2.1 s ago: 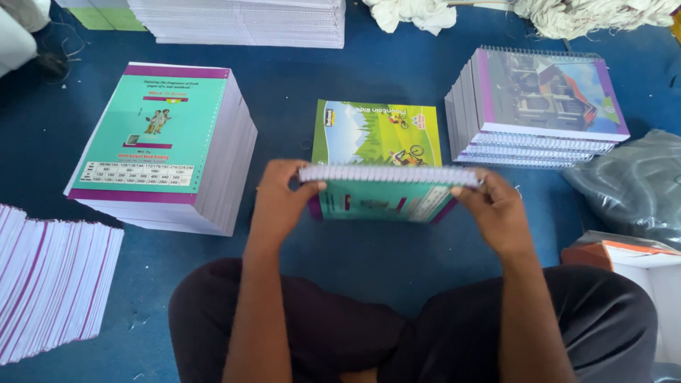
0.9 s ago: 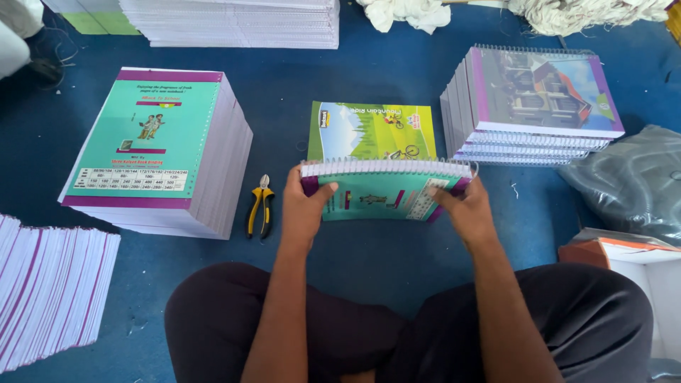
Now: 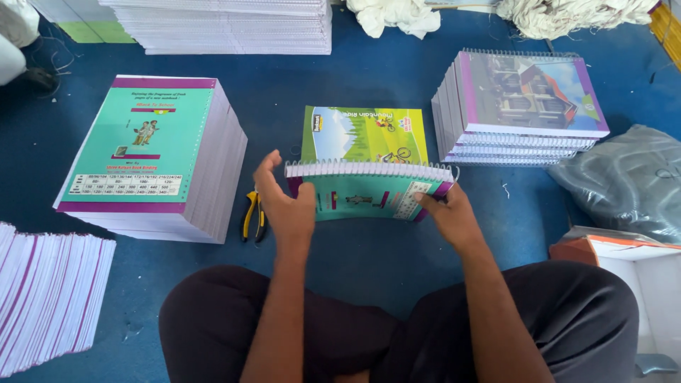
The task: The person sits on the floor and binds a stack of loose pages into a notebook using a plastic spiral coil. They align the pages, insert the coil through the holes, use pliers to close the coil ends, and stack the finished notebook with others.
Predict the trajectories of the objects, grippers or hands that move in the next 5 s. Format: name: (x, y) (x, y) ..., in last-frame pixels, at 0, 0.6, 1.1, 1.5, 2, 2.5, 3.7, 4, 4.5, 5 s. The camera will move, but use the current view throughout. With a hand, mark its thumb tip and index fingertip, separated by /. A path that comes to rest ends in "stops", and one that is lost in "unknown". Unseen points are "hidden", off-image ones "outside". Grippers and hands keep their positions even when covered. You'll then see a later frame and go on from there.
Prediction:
left hand: (302, 185)/(277, 152) (442, 190)/(451, 165) (444, 188)/(440, 172) (447, 181)/(445, 171) (447, 180)/(446, 170) (442, 182)/(446, 167) (445, 185)/(447, 178) (447, 180)/(452, 158) (444, 182)/(441, 170) (426, 187)/(426, 160)
right hand: (418, 196)/(422, 183) (425, 206)/(423, 186) (461, 176)/(447, 173) (457, 177)/(445, 174) (461, 180)/(449, 179) (453, 179)/(445, 181) (462, 174)/(452, 171) (462, 170)/(454, 172) (458, 170)/(451, 174) (432, 193)/(441, 157)

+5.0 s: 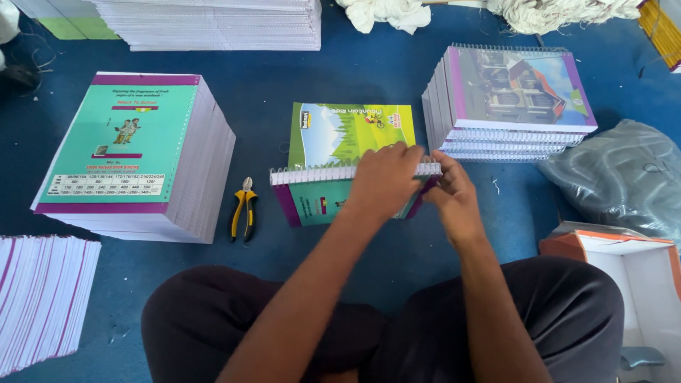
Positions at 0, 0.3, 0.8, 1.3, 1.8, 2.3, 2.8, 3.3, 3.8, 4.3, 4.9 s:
teal and purple spiral notebook: (349, 193) (357, 190) (355, 187) (359, 185) stops
yellow and black pliers: (244, 205) (244, 205) (244, 205) (244, 205) (244, 205) (247, 203) (257, 206) (246, 194) (271, 187) (313, 188) (315, 190)
left hand: (417, 184)/(417, 156) (322, 187)/(323, 156) (310, 182)/(301, 166) (315, 183)/(304, 164) (306, 192)/(292, 165) (264, 198)/(234, 185) (280, 217)/(238, 204) (262, 184)/(256, 193) (283, 175)/(283, 177) (328, 185)/(325, 167) (289, 170)/(285, 155)
right hand: (423, 190)/(432, 153) (408, 188)/(417, 169) (409, 185)/(417, 169) (414, 188)/(422, 162) (418, 186)/(442, 155) (466, 175)/(482, 155) (468, 174)/(484, 161) (455, 175)/(469, 169) (393, 198)/(394, 195) (316, 214)/(319, 195) (315, 212)/(333, 223)

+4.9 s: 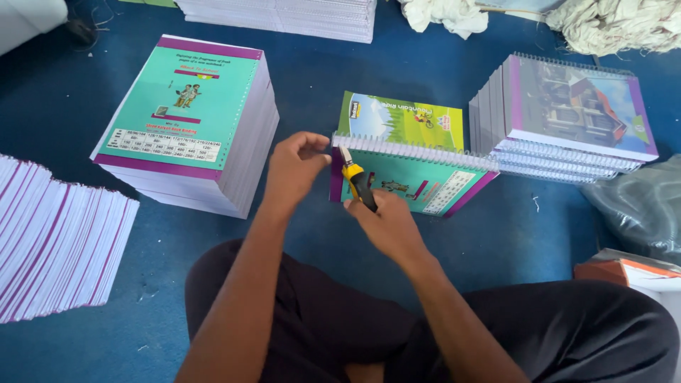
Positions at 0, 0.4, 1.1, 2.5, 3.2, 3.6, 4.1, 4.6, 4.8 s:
yellow and black pliers: (358, 181) (351, 178) (349, 174) (333, 174) (307, 177) (305, 178) (298, 182) stops
left hand: (327, 158)/(325, 142) (333, 150)/(333, 146) (338, 143)/(337, 138) (321, 149)/(316, 149) (314, 172)/(302, 164) (304, 175)/(289, 162) (375, 146)/(386, 126) (397, 167)/(406, 157) (403, 165)/(406, 155)
right hand: (348, 204)/(364, 217) (348, 201)/(362, 213) (345, 195)/(363, 206) (335, 193)/(354, 186) (317, 216)/(326, 187) (347, 226)/(353, 208) (367, 236)/(375, 228) (367, 237)/(375, 239) (380, 216)/(395, 243)

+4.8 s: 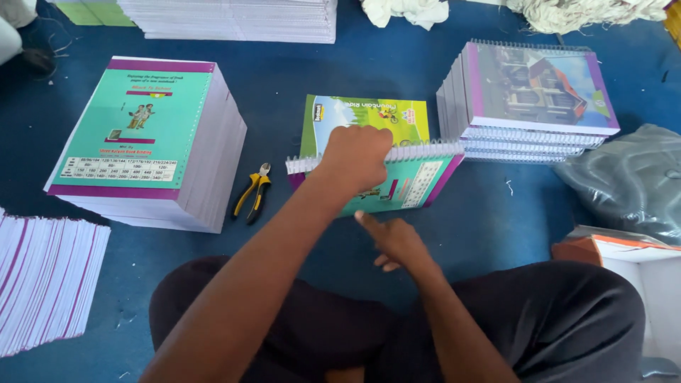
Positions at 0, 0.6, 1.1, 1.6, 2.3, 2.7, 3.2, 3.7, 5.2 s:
teal and purple spiral notebook: (376, 180) (383, 159) (396, 169) (391, 210) (363, 176) (370, 181) (369, 180) (368, 177) (359, 174)
left hand: (376, 162)/(379, 152) (385, 128)/(376, 115) (383, 125)/(376, 130) (350, 160)/(371, 150) (351, 168)/(353, 147) (360, 175)/(360, 154) (305, 171)/(301, 136) (303, 165)/(301, 145) (435, 152)/(438, 145)
right hand: (361, 215)/(380, 240) (414, 177)/(371, 172) (399, 184)/(380, 191) (396, 192)/(353, 212) (429, 191)/(437, 159) (426, 185)/(435, 161) (426, 180)/(433, 161) (433, 173)/(435, 158) (450, 153)/(442, 150)

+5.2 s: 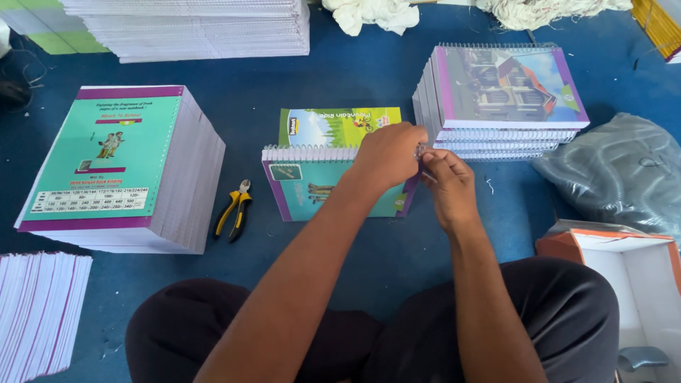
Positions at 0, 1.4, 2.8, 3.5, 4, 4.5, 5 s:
teal and purple spiral notebook: (343, 182) (341, 184) (341, 184) (340, 185) (348, 186) (353, 187) (357, 190)
left hand: (415, 156)/(417, 148) (415, 154)/(414, 149) (415, 164)/(415, 148) (404, 169)/(399, 138) (289, 186)/(250, 131) (304, 189)/(294, 172) (309, 191)/(296, 169)
right hand: (429, 155)/(421, 153) (427, 156)/(419, 148) (432, 153)/(425, 154) (425, 160)/(430, 141) (399, 186)/(408, 163) (402, 187)/(413, 168) (406, 191)/(413, 165)

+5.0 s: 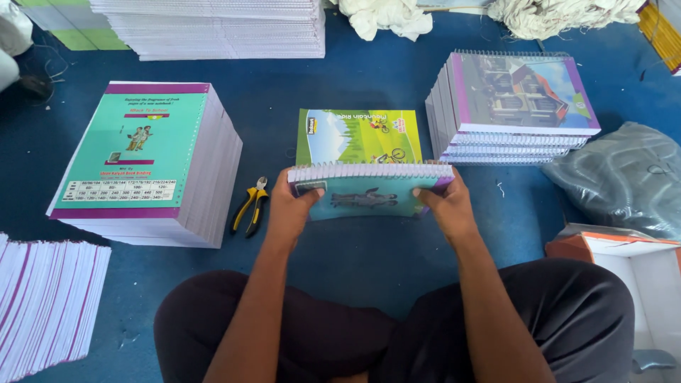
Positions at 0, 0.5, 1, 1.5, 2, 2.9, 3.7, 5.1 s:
teal and purple spiral notebook: (368, 190) (365, 189) (361, 191) (367, 191) (387, 129) (351, 176) (370, 175) (519, 79)
left hand: (322, 190)/(310, 168) (339, 183)/(324, 156) (376, 184)/(384, 174) (376, 178)/(381, 163) (352, 114)/(348, 98) (319, 173)/(309, 171) (290, 164)/(297, 170) (442, 93)/(441, 95)
right hand: (416, 193)/(424, 168) (411, 194)/(420, 172) (408, 197)/(416, 176) (445, 190)/(451, 162) (468, 177)/(410, 194) (409, 190)/(406, 177) (432, 183)/(425, 167) (583, 77)/(585, 64)

